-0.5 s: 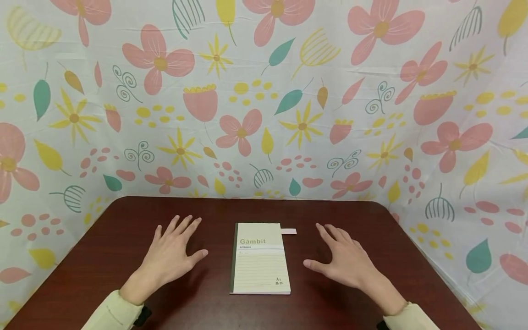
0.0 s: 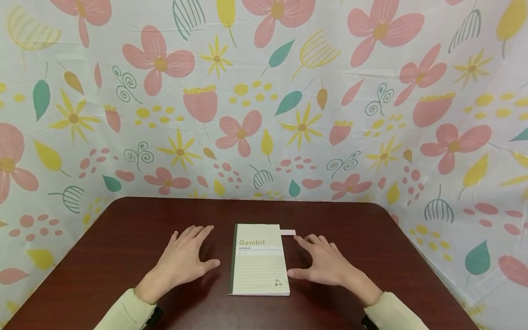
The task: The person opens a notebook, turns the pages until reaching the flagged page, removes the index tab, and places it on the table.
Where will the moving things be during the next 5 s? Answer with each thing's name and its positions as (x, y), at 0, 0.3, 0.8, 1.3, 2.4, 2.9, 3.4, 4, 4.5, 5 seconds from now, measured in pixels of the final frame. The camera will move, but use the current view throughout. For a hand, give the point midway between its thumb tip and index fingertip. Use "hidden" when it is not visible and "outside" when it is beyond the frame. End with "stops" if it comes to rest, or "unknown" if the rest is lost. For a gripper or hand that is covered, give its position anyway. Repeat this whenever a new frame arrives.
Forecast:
cream Gambit notebook: (259, 258) (259, 258) (259, 258) (259, 258) (256, 257) (253, 257) (251, 258) (247, 257) (239, 257) (235, 256)
left hand: (224, 244) (230, 247) (237, 253) (240, 255) (232, 247) (222, 231) (215, 227) (218, 222) (213, 221) (199, 232)
right hand: (300, 253) (294, 257) (291, 260) (292, 253) (275, 232) (260, 229) (249, 238) (240, 242) (237, 245) (237, 248)

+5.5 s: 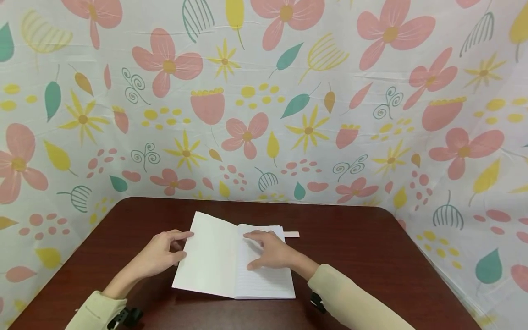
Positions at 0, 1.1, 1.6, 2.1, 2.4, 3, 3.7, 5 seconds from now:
right hand: (254, 251) (286, 271) (287, 271) (285, 269) (284, 267) (283, 266) (275, 263) (264, 245)

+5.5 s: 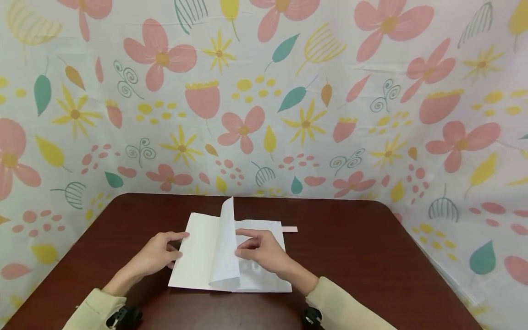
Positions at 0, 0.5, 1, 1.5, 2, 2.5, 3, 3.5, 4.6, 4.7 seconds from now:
right hand: (243, 241) (224, 247) (210, 253) (206, 255) (233, 253) (269, 254) (290, 255) (294, 259) (290, 262) (290, 262)

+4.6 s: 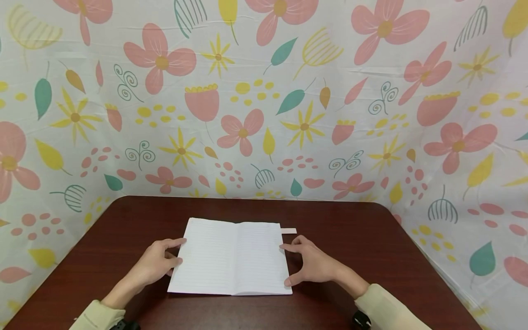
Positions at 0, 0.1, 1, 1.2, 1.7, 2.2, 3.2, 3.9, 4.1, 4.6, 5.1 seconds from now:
right hand: (290, 264) (290, 264) (290, 269) (290, 268) (286, 267) (281, 266) (274, 252) (275, 248) (273, 247) (267, 245) (257, 246)

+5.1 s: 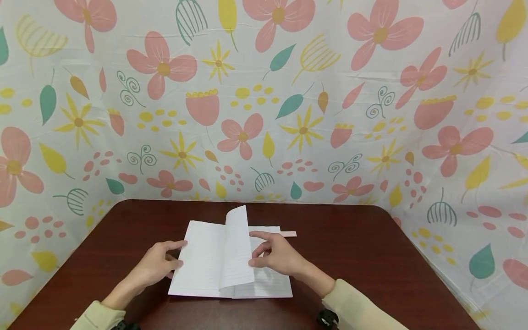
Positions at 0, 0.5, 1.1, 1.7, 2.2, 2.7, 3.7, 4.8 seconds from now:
right hand: (257, 248) (247, 249) (236, 252) (226, 252) (220, 253) (216, 257) (228, 261) (281, 259)

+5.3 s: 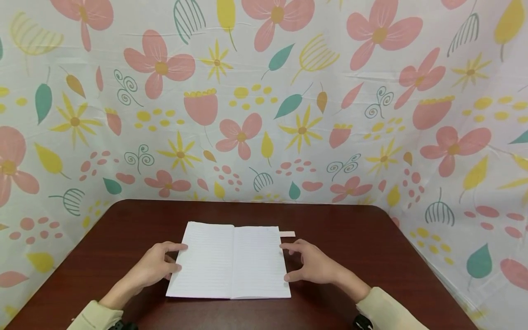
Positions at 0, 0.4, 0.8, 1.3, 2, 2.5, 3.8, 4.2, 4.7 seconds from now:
right hand: (290, 262) (291, 262) (291, 264) (289, 265) (289, 267) (287, 266) (273, 265) (266, 263) (258, 259)

